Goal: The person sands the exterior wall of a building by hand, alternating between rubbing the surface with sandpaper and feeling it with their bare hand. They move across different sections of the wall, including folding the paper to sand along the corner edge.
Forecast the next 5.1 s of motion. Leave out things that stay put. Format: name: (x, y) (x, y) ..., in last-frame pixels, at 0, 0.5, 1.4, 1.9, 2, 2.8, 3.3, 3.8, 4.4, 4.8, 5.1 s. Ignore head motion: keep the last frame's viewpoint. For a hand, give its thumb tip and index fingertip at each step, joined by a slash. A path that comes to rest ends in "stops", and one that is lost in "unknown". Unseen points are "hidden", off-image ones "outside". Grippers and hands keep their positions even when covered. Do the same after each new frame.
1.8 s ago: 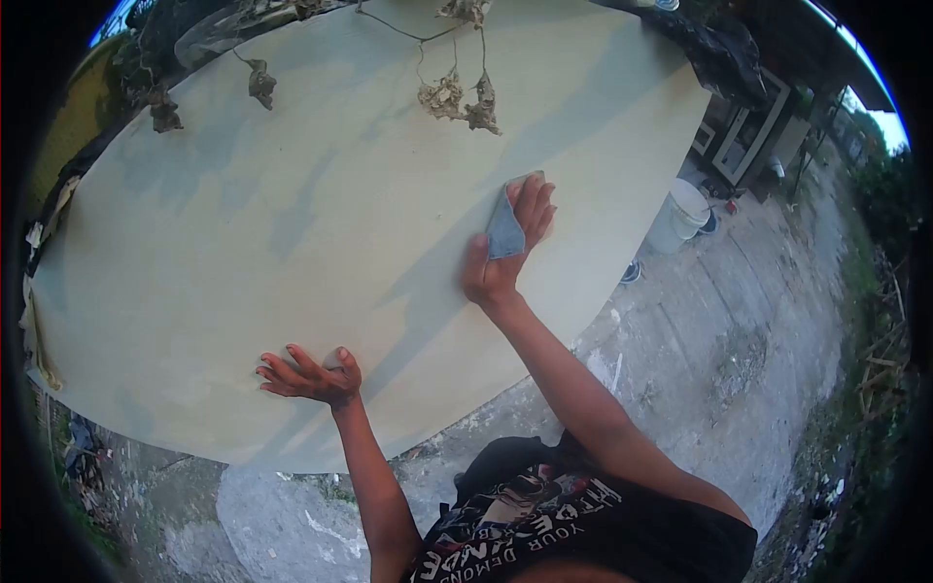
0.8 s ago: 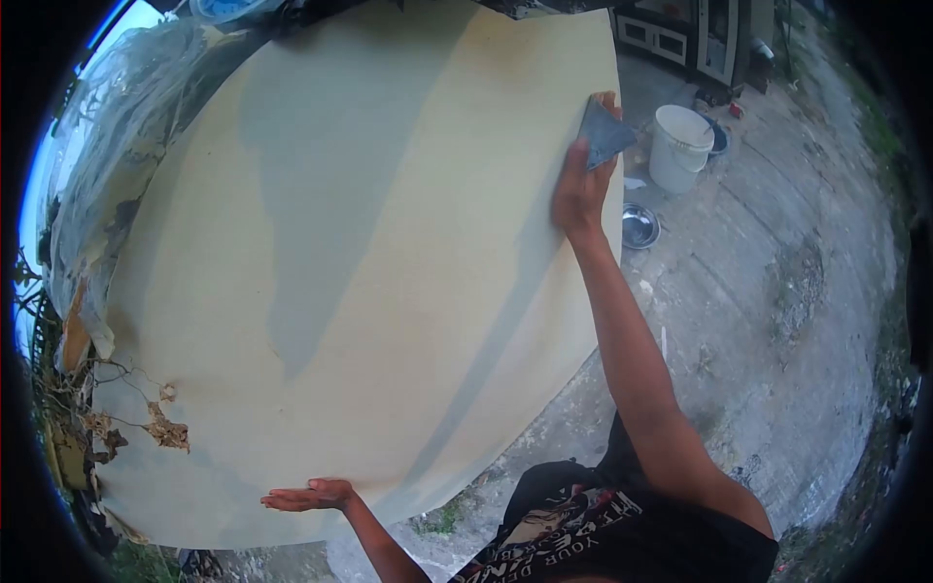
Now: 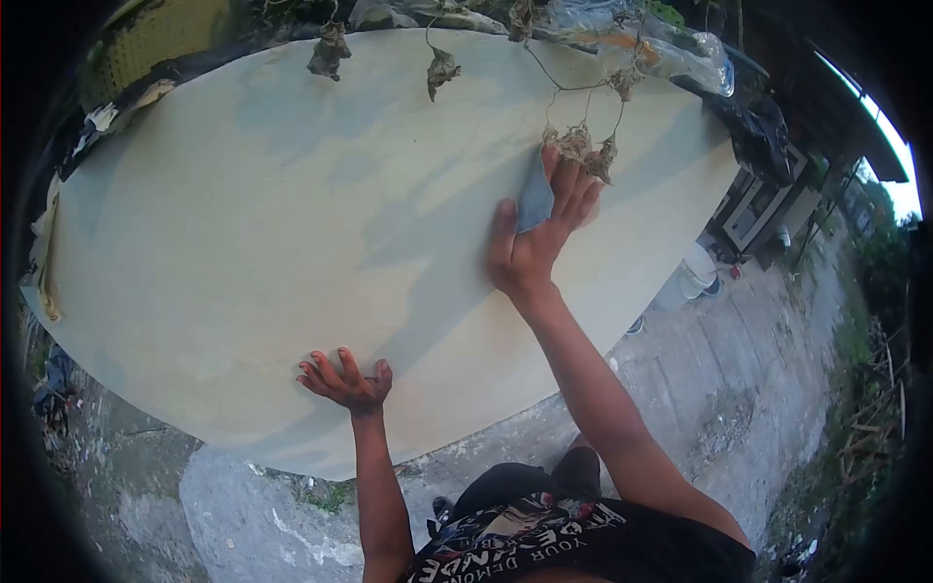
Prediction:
folded blue-gray and tan sandpaper sheet: (547, 189) (479, 259) (647, 288) (413, 229) (380, 274) (590, 313) (190, 258) (120, 299) (584, 298) (481, 359) (236, 323)
left hand: (380, 360)/(339, 346) (376, 365)/(334, 351) (403, 334)/(361, 310) (295, 361)/(242, 341) (298, 362)/(245, 342) (301, 367)/(251, 347) (266, 411)/(245, 391) (248, 406)/(231, 392) (256, 404)/(235, 383) (258, 406)/(241, 387) (251, 439)/(239, 418)
right hand: (504, 197)/(554, 145) (464, 295)/(428, 264) (643, 278)/(637, 274) (377, 273)/(359, 205) (382, 299)/(331, 265) (585, 306)/(596, 309) (171, 268)/(198, 218) (140, 330)/(88, 318) (562, 288)/(571, 278) (463, 353)/(485, 344) (217, 322)/(252, 306)

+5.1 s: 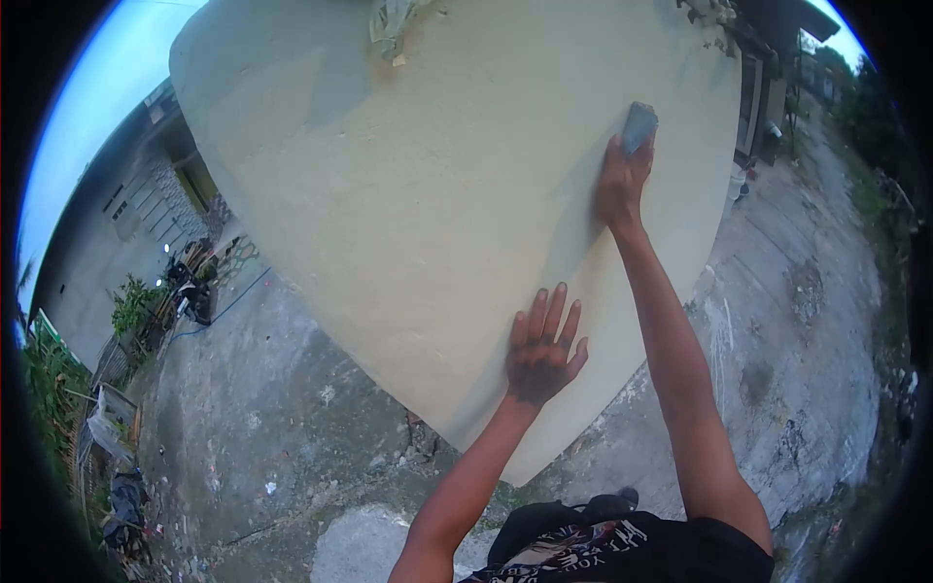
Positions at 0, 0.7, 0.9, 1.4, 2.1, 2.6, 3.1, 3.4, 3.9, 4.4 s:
folded blue-gray and tan sandpaper sheet: (639, 128) (541, 198) (660, 147) (686, 249) (588, 234) (436, 393) (648, 249) (686, 206) (592, 271) (457, 415)
left hand: (579, 341)/(578, 302) (539, 361)/(513, 327) (529, 312)/(503, 277) (528, 312)/(495, 280) (498, 449)/(498, 414) (370, 444)/(332, 393) (455, 376)/(414, 358) (457, 374)/(417, 356) (463, 396)/(430, 366) outside
right hand: (615, 136)/(650, 113) (519, 249)/(498, 203) (644, 160)/(647, 125) (679, 243)/(675, 246) (558, 242)/(597, 227) (402, 428)/(402, 391) (633, 249)/(654, 238) (678, 197)/(683, 199) (575, 271)/(605, 244) (436, 415)/(475, 388)

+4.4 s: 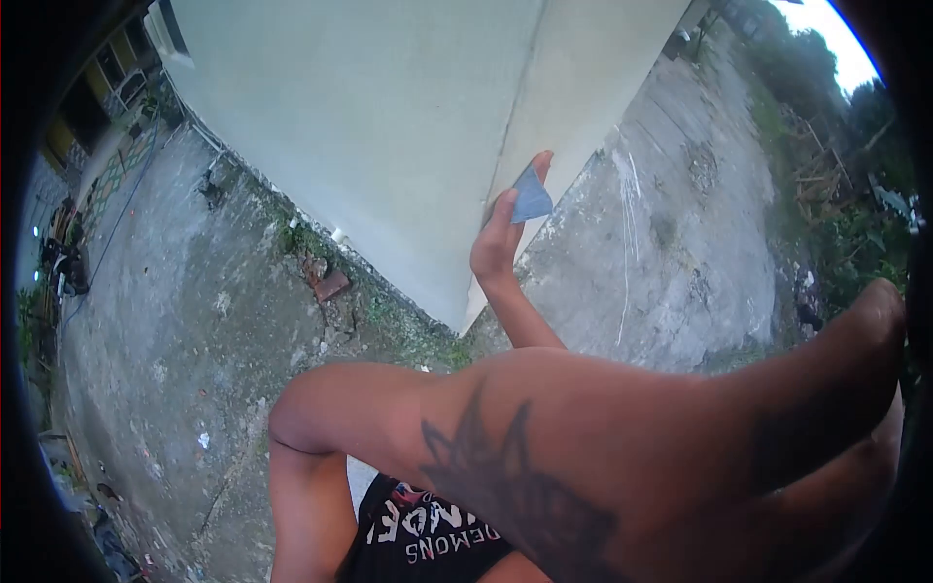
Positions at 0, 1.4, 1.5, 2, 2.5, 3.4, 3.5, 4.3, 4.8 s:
folded blue-gray and tan sandpaper sheet: (531, 195) hidden hidden (456, 239) outside outside outside (380, 66) (218, 10)
left hand: (747, 414)/(783, 386) (203, 201)/(180, 171) (203, 194)/(184, 163) (266, 215)/(256, 182) (276, 54)/(258, 23) (279, 66)/(269, 35) (278, 66)/(266, 35) (238, 47)/(225, 26) (232, 65)/(226, 47)

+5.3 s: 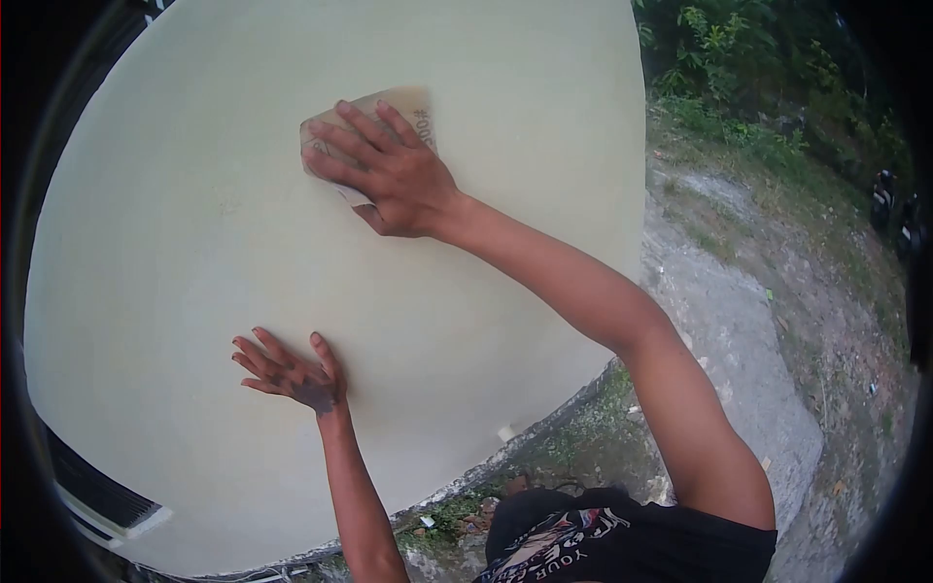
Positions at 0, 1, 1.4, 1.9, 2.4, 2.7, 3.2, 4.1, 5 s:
folded blue-gray and tan sandpaper sheet: (367, 141) (535, 190) (220, 320) (324, 270) (634, 131) (623, 194) (283, 295) (568, 178) (444, 306)
left hand: (312, 332)/(254, 327) (309, 351)/(264, 326) (260, 431)/(226, 423) (312, 363)/(265, 350) (392, 312)/(338, 301) (390, 315)/(337, 303) (278, 411)/(244, 397) (300, 406)/(257, 404) (314, 410)/(278, 395)
right hand: (353, 199)/(305, 171) (509, 193)/(550, 165) (229, 345)/(183, 316) (327, 303)/(278, 304) (619, 131)/(629, 104) (610, 190)/(627, 178) (274, 310)/(268, 266) (544, 197)/(540, 162) (421, 311)/(463, 280)

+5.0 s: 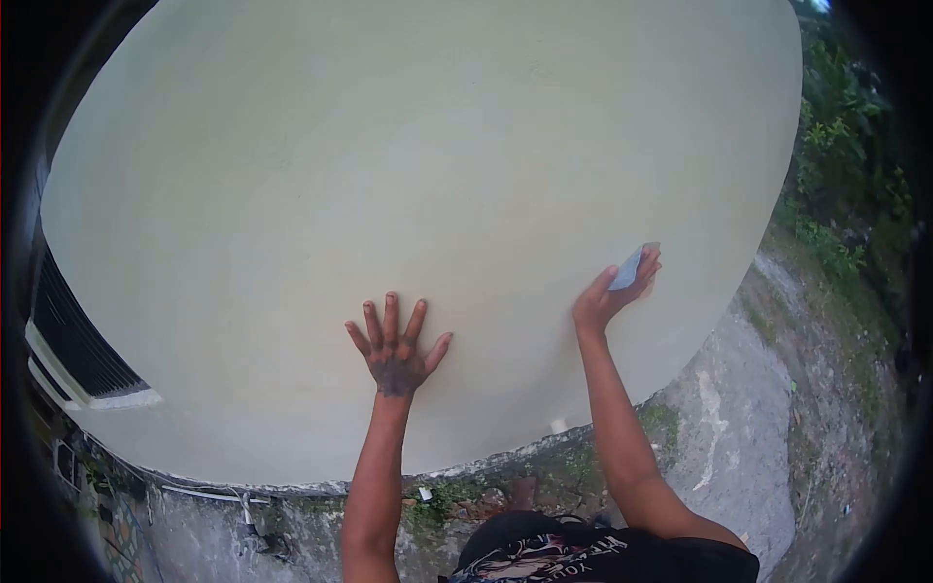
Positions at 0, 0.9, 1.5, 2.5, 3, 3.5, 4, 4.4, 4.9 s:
folded blue-gray and tan sandpaper sheet: (633, 268) (616, 116) (655, 348) (224, 325) (651, 141) (618, 355) (374, 263) (110, 286) (161, 263)
left hand: (444, 331)/(421, 298) (389, 336)/(339, 313) (431, 327)/(377, 301) (234, 389)/(210, 382) (412, 351)/(375, 326) (413, 354)/(377, 327) (231, 374)/(198, 362) (230, 383)/(203, 367) (260, 366)/(229, 346)
right hand: (615, 265)/(653, 252) (571, 145)/(570, 96) (651, 335)/(648, 337) (233, 345)/(195, 342) (616, 144)/(636, 104) (614, 343)/(619, 349) (343, 266)/(399, 233) (119, 302)/(95, 284) (178, 288)/(140, 281)

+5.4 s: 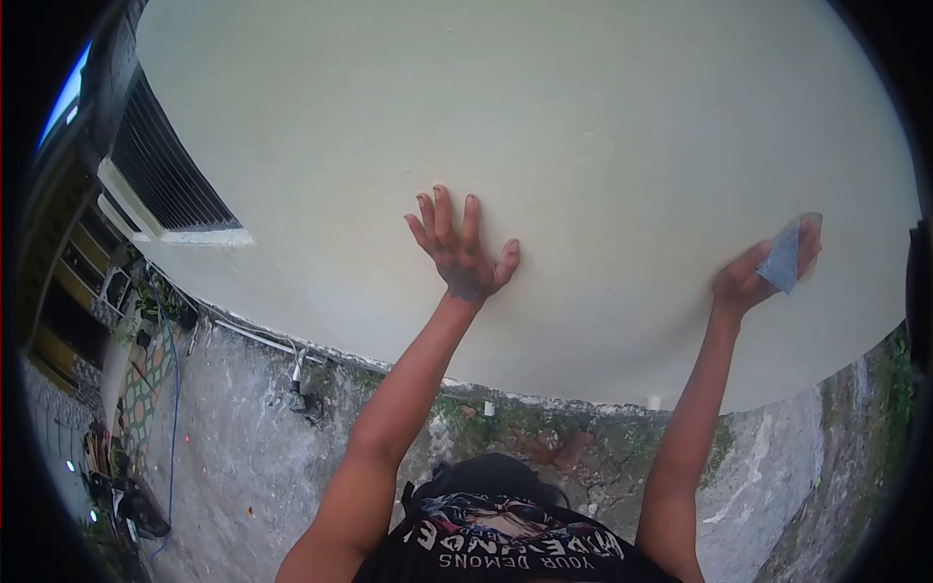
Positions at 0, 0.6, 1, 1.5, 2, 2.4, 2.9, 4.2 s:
folded blue-gray and tan sandpaper sheet: (789, 254) (646, 401) (517, 264) (576, 285) (602, 304) (608, 303) (610, 304) (622, 351)
left hand: (512, 238)/(468, 194) (382, 420)/(380, 426) (378, 479)/(382, 482) (416, 492)/(424, 486) (435, 509)/(442, 501) (453, 490)/(462, 480) (437, 473)/(438, 463) (468, 441)/(473, 441)
right hand: (768, 238)/(805, 219) (630, 389)/(649, 386) (490, 256)/(548, 234) (552, 284)/(584, 258) (580, 301)/(595, 277) (582, 303)/(601, 276) (577, 313)/(586, 280) (609, 371)/(612, 347)

